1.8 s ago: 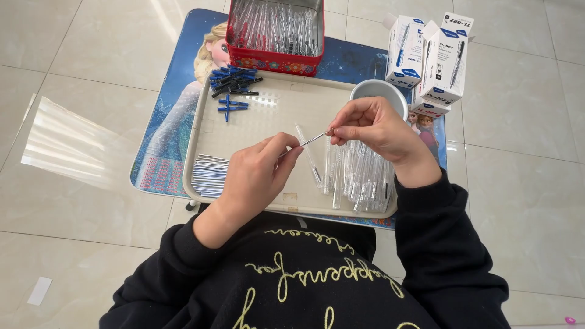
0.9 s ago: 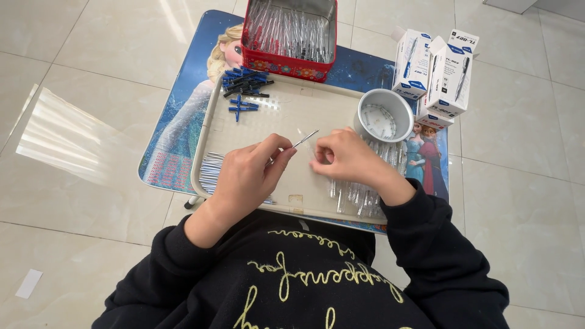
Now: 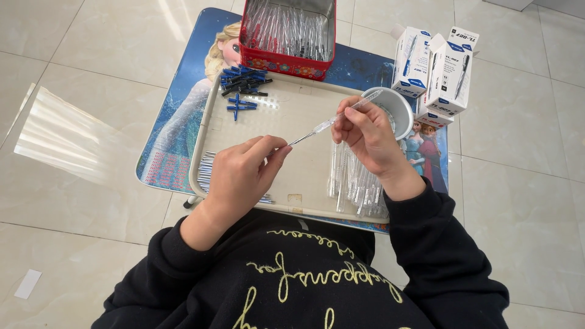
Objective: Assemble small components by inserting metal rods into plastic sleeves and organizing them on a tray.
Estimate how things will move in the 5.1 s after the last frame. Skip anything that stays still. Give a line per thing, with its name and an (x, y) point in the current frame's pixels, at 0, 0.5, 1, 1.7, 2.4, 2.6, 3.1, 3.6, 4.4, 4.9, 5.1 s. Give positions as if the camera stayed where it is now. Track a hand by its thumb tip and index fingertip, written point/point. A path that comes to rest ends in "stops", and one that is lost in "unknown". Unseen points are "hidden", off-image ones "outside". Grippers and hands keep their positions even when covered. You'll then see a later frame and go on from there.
clear plastic pen barrel: (347, 111) (350, 98) (354, 106) (349, 108) (348, 107) (349, 107) (350, 107) (354, 104) (349, 110) (351, 109) (352, 105)
black pen clicker: hidden hidden hidden (304, 97) (308, 110) (308, 111) (307, 109) (311, 106) (310, 111) (315, 111) (319, 107)
left hand: (282, 148)/(284, 149) (275, 137)/(257, 80) (245, 96)/(252, 92) (299, 103)/(304, 97) (306, 109)/(308, 108) (306, 110)/(307, 108) (321, 118)/(315, 92) (296, 113)/(296, 107) (302, 111)/(306, 111) (305, 115)/(310, 112) (311, 111)/(314, 107)
right hand: (347, 109)/(339, 112) (371, 100)/(364, 97) (363, 104)/(352, 103) (356, 107)/(345, 105) (354, 107)/(344, 105) (355, 106)/(345, 104) (355, 107)/(344, 105) (358, 105)/(348, 102) (350, 110)/(340, 109) (351, 110)/(340, 108) (357, 105)/(342, 105)

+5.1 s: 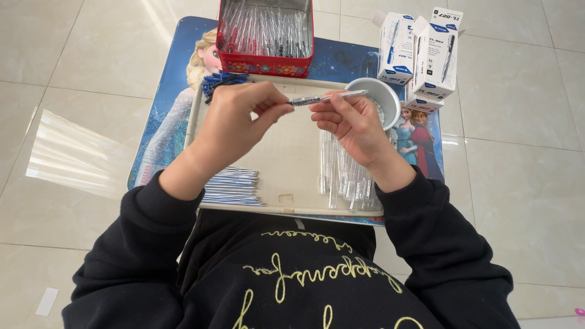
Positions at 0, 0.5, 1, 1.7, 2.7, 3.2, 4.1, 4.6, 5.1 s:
left hand: (287, 107)/(288, 102) (276, 44)/(260, 56) (224, 66)/(229, 74) (216, 168)/(218, 164) (271, 169)/(291, 157) (277, 171)/(295, 155) (274, 175)/(290, 159) (279, 175)/(294, 160) (286, 171)/(299, 157)
right hand: (335, 96)/(322, 98) (377, 71)/(366, 79) (375, 68)/(367, 76) (353, 111)/(356, 108) (326, 128)/(323, 126) (327, 129)/(322, 125) (323, 133)/(318, 130) (306, 157)/(302, 150) (324, 167)/(339, 163)

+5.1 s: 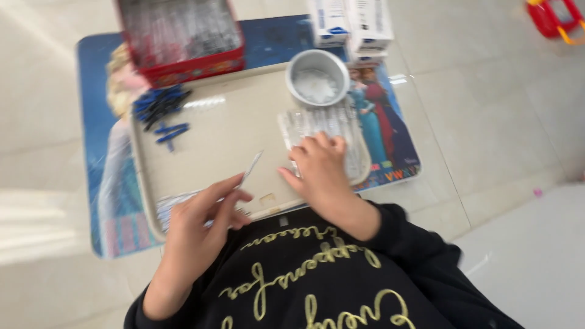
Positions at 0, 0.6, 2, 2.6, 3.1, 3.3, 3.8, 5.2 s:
thin pen refill: (245, 176) (249, 187) (261, 191) (267, 192) (274, 200) (273, 200) (275, 198) hidden
clear plastic pen barrel: hidden (273, 151) (338, 149) (338, 148) (346, 144) (340, 150) (339, 157) (336, 163)
left hand: (236, 200)/(245, 180) (239, 206)/(247, 187) (248, 196)/(255, 190) (259, 196)/(268, 191) (273, 202)/(275, 199) (272, 202)/(274, 199) (271, 200)/(275, 194) (177, 142)/(170, 137)
right hand: (279, 170)/(293, 162) (285, 167)/(277, 163) (337, 152)/(329, 160) (336, 151)/(327, 160) (341, 151)/(320, 152) (339, 155)/(318, 151) (331, 162)/(315, 154) (334, 161)/(325, 159)

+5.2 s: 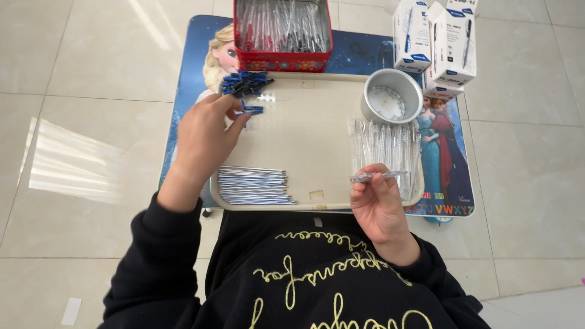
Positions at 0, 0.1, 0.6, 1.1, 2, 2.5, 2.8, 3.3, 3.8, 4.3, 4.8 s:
clear plastic pen barrel: (378, 176) (378, 177) (378, 176) (376, 176) (377, 178) (377, 177) (375, 183) (381, 188) (374, 195) (379, 204) (381, 203)
black pen clicker: hidden hidden hidden (268, 89) (322, 177) (325, 184) (326, 184) (325, 187) (334, 196) (338, 206) (341, 206)
left hand: (242, 117)/(238, 112) (243, 110)/(239, 103) (251, 99)/(251, 85) (256, 96)/(256, 88) (304, 188)/(307, 180) (305, 190)/(309, 182) (306, 188)/(312, 183) (311, 185)/(317, 184) (319, 197)/(323, 195) (328, 209)/(328, 209) (329, 210)/(332, 203)
right hand: (377, 174)/(368, 170) (376, 175)/(368, 171) (374, 174)/(365, 171) (370, 175)/(364, 172) (369, 177)/(361, 174) (368, 176)/(359, 173) (361, 181)/(353, 177) (356, 189)/(354, 182) (354, 199)/(351, 190) (349, 216)/(348, 203) (360, 212)/(358, 204)

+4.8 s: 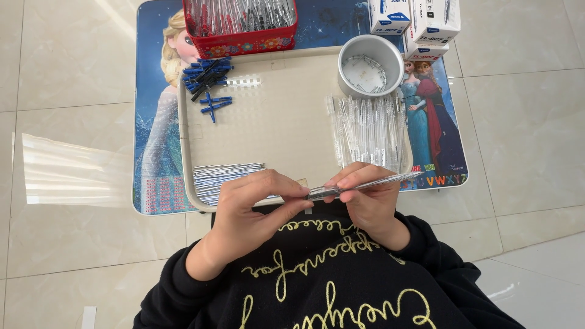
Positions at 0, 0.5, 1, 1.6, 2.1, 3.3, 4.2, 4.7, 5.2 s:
clear plastic pen barrel: (363, 186) (365, 185) outside outside hidden hidden hidden hidden hidden
thin pen refill: hidden hidden hidden hidden hidden (244, 195) (323, 194) (321, 194) (301, 189)
left hand: (307, 200)/(307, 194) (313, 204)/(312, 202) (231, 23)/(235, 32) (242, 16)/(249, 5) (225, 166)/(223, 162) (225, 200)/(218, 204) (304, 217)/(308, 213) (306, 214)/(308, 211) (290, 206)/(296, 200)
right hand: (342, 197)/(341, 188) (349, 196)/(345, 183) (352, 192)/(340, 157) (365, 180)/(352, 159) (367, 165)/(361, 161) (371, 65)/(366, 69) (360, 155)/(352, 154) (353, 164)/(345, 167) (343, 142)/(343, 139)

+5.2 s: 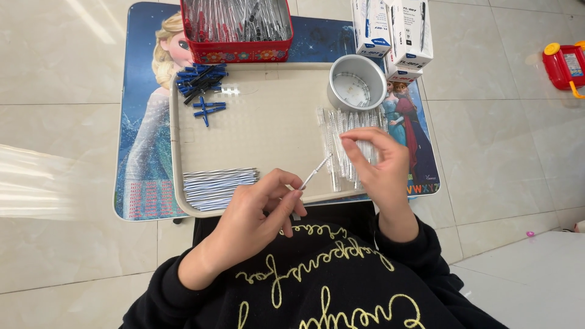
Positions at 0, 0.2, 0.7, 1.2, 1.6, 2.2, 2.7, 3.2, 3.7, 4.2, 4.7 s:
thin pen refill: (306, 181) (301, 179) (294, 179) (261, 164) (262, 165) (297, 164) hidden hidden hidden hidden hidden
clear plastic pen barrel: (323, 133) (323, 133) (320, 126) (336, 156) (335, 158) (335, 162) (365, 147) (334, 160) (329, 155) (335, 154) (335, 163)
black pen clicker: hidden hidden hidden hidden hidden hidden hidden (205, 90) (283, 169) (283, 168) (293, 172)
left hand: (296, 197)/(302, 192) (289, 196)/(295, 190) (283, 197)/(290, 191) (239, 168)/(250, 167) (240, 167)/(250, 170) (262, 197)/(263, 135) (199, 98)/(192, 88) (202, 96)/(202, 92) (257, 174)/(255, 177) (256, 173)/(255, 175) (280, 177)/(280, 178)
right hand: (342, 141)/(341, 139) (325, 153)/(333, 152) (326, 137)/(329, 139) (356, 154)/(345, 153) (354, 158)/(345, 155) (343, 168)/(339, 158) (370, 156)/(373, 157) (347, 156)/(340, 148) (347, 155)/(338, 144) (350, 154)/(341, 145) (346, 165)/(338, 153)

